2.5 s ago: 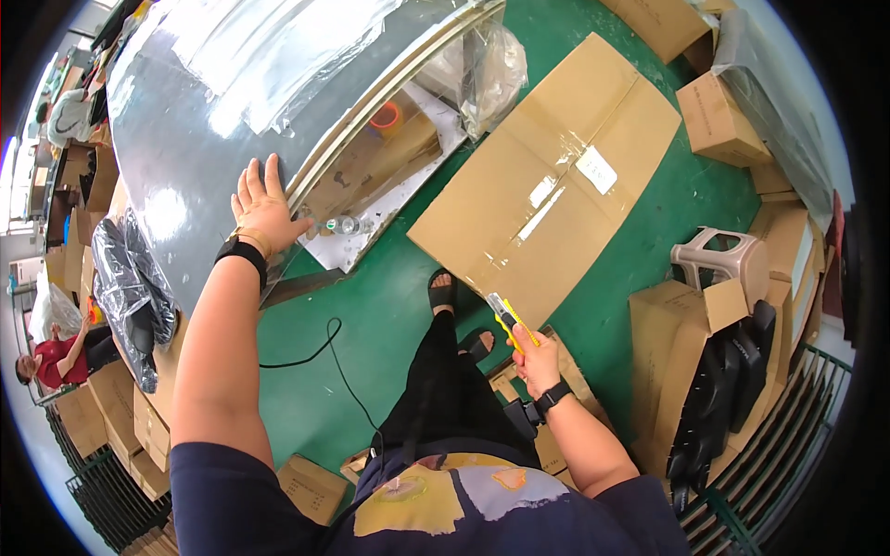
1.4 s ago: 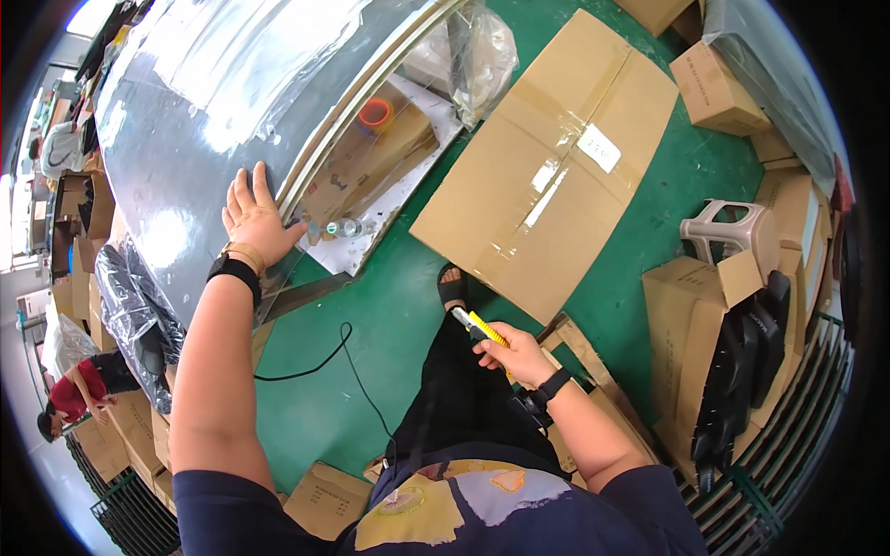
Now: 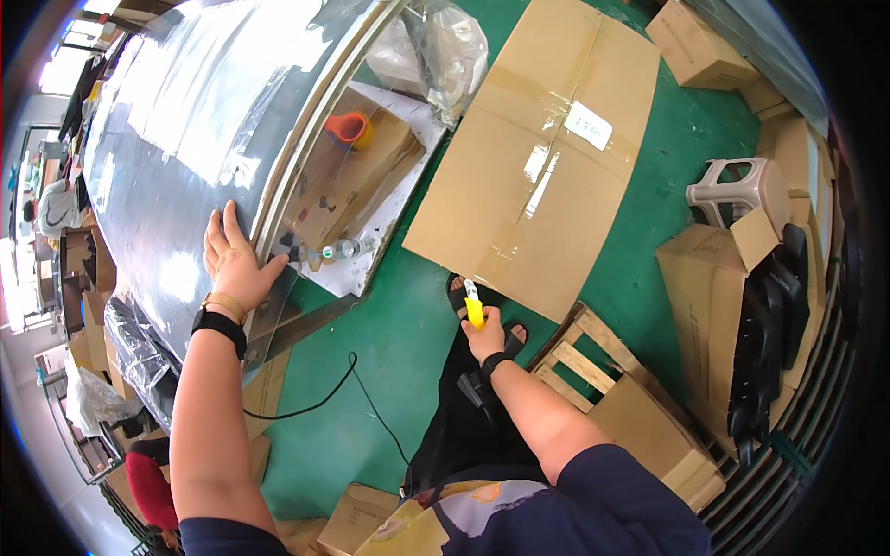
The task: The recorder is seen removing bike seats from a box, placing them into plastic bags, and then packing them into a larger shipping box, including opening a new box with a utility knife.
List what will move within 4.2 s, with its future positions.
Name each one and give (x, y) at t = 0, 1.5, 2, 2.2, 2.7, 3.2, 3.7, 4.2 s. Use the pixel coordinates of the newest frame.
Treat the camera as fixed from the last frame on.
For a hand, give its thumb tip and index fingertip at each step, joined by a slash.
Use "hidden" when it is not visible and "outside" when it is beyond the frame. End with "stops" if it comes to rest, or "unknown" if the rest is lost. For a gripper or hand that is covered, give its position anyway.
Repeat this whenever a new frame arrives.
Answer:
yellow utility knife: (474, 307) (719, 281) (750, 172) (728, 122) (619, 27) (608, 33) stops
left hand: (275, 259)/(228, 202) (254, 261)/(221, 233) (297, 244)/(245, 241) (453, 289)/(427, 290) (679, 279)/(670, 293) (714, 185)/(699, 190) (713, 195)/(699, 201) (721, 194)/(708, 200)
right hand: (465, 322)/(483, 311) (715, 293)/(720, 281) (748, 185)/(747, 174) (730, 135)/(727, 125) (628, 36)/(619, 29) (621, 34)/(607, 30) stops

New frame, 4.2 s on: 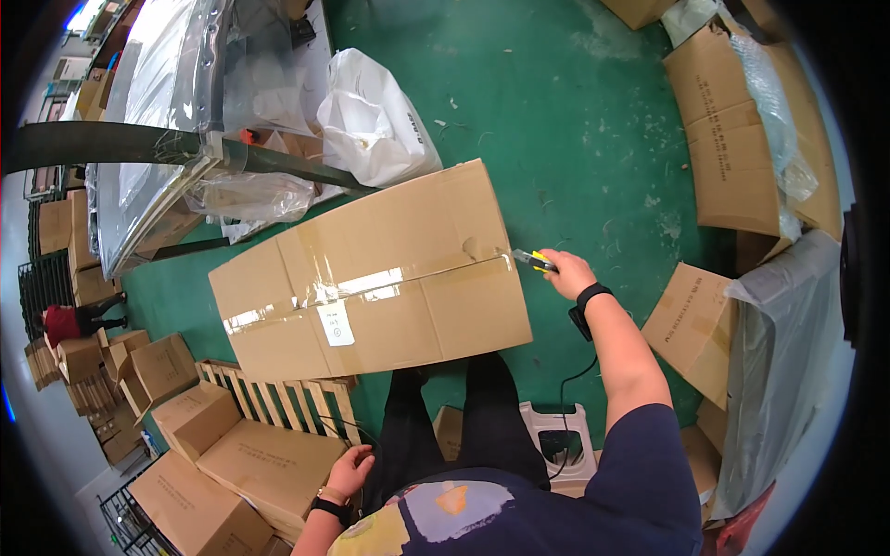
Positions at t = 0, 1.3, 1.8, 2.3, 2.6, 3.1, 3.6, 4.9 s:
yellow utility knife: (537, 261) (303, 326) (238, 324) (265, 322) (312, 310) (387, 294) (457, 282) (464, 353)
left hand: (372, 460)/(369, 449) (261, 345)/(251, 341) (257, 334)/(267, 338) (247, 335)/(266, 337) (238, 341)/(258, 346) (227, 357)/(245, 360) (230, 373)/(242, 368) (360, 322)/(348, 321)
right hand: (547, 274)/(541, 255) (310, 334)/(304, 317) (242, 324)/(236, 316) (268, 320)/(263, 313) (314, 308)/(310, 300) (393, 291)/(390, 285) (476, 283)/(464, 276) (468, 365)/(469, 345)

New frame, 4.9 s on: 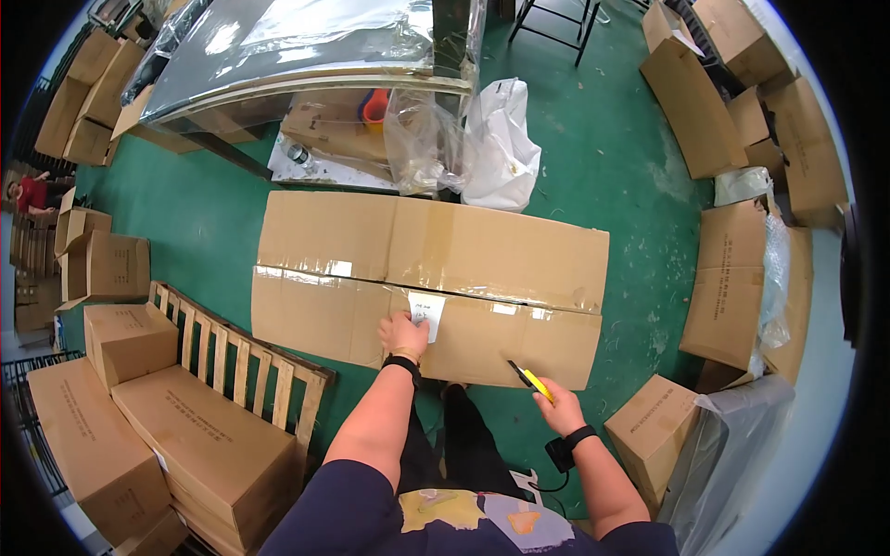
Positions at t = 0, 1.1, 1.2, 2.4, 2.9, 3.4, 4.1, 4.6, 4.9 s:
yellow utility knife: (533, 382) (531, 226) (517, 228) (415, 246) (434, 375) (444, 365) (472, 384) (552, 317) (643, 235)
white paper label: (426, 314) (413, 331) (410, 328) (396, 360) (413, 331) (401, 343) (319, 385) hidden hidden
left hand: (419, 323)/(403, 317) (409, 331)/(413, 333) (408, 329)/(413, 331) (401, 340)/(412, 341) (410, 323)/(416, 329) (389, 343)/(396, 347) (327, 364)/(324, 358) (348, 340)/(367, 355) (322, 339)/(333, 346)
right hand: (535, 393)/(537, 376) (542, 252)/(536, 223) (533, 255)/(525, 227) (429, 263)/(423, 249) (449, 390)/(442, 368) (455, 383)/(451, 359) (480, 390)/(490, 389) (555, 311)/(558, 337) (649, 195)/(632, 234)

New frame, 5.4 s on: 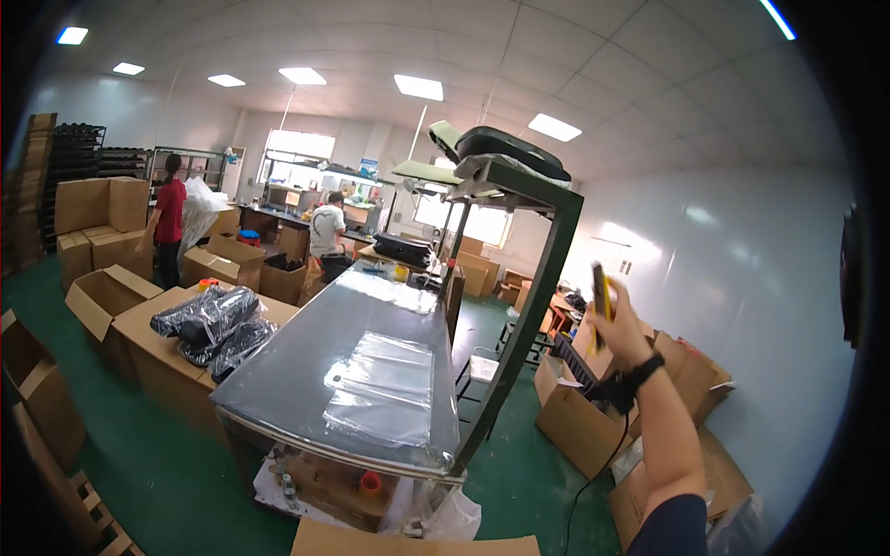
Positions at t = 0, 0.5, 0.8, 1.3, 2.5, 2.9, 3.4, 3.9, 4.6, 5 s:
yellow utility knife: (602, 296) (509, 156) (488, 160) (496, 162) (510, 163) (504, 163) (518, 165) (518, 165) hidden hidden
right hand: (598, 315)/(607, 283) (528, 163)/(523, 156) (493, 170)/(502, 159) (498, 169)/(510, 155) (532, 176)/(534, 161) (521, 191)/(529, 146) (446, 295)/(448, 255) outside outside outside

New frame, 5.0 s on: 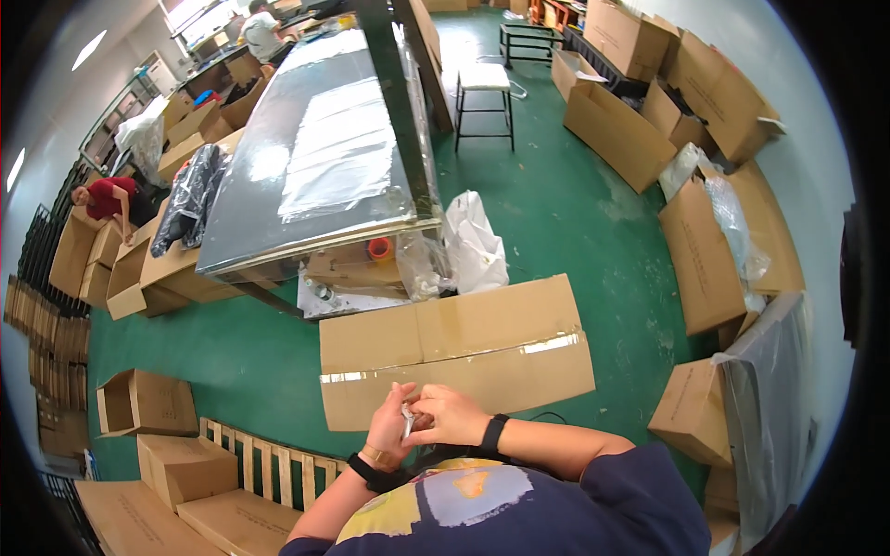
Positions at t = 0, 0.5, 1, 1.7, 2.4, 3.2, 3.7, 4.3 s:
long taped cardboard box: (456, 356) (456, 356) (456, 356) (456, 356) (456, 356) (456, 356) (453, 367) (458, 388)
white paper label: (407, 421) (428, 403) (405, 393) (462, 298) (414, 266) hidden hidden hidden
left hand: (396, 386)/(416, 388) (428, 411)/(427, 394) (404, 400)/(396, 397) (387, 466)/(389, 462) (406, 550)/(408, 550) (409, 540)/(410, 538) (405, 542)/(409, 541) (372, 514)/(375, 514)
right hand: (414, 436)/(419, 416) (432, 405)/(428, 403) (430, 403)/(431, 404) (463, 297)/(464, 290) (417, 270)/(415, 263) (462, 304)/(459, 301) (455, 369)/(459, 366) (478, 482)/(483, 478)

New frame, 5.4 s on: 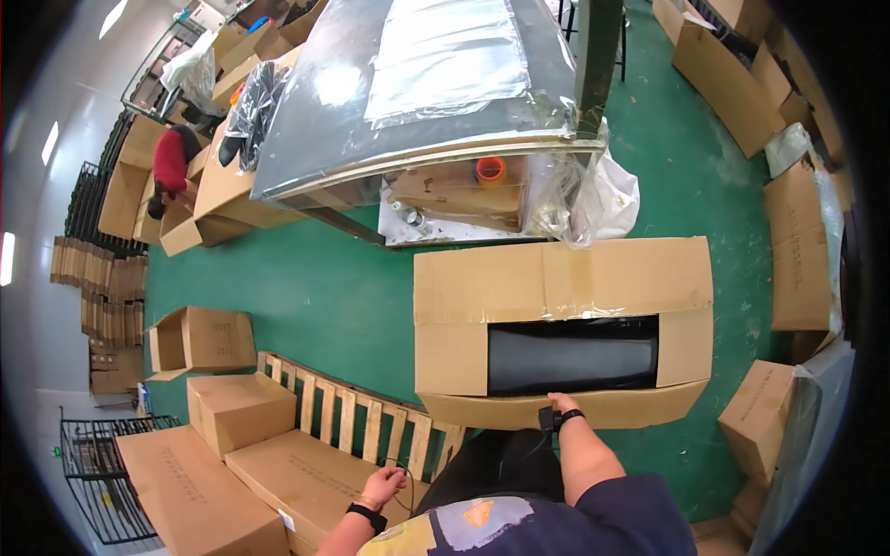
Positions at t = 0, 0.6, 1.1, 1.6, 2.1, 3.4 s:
long taped cardboard box: (563, 336) (575, 326) (569, 329) (556, 298) (565, 329) (534, 339)
left hand: (401, 472)/(404, 472) (392, 457)/(393, 453) (346, 377)/(349, 374) (342, 286)/(350, 276) (408, 248)/(438, 243) (394, 278)/(412, 270)
right hand: (545, 391)/(544, 396) (547, 398)/(549, 400) (527, 330)/(536, 326) (480, 242)/(511, 248) (474, 336)/(490, 338) (446, 367)/(442, 372)

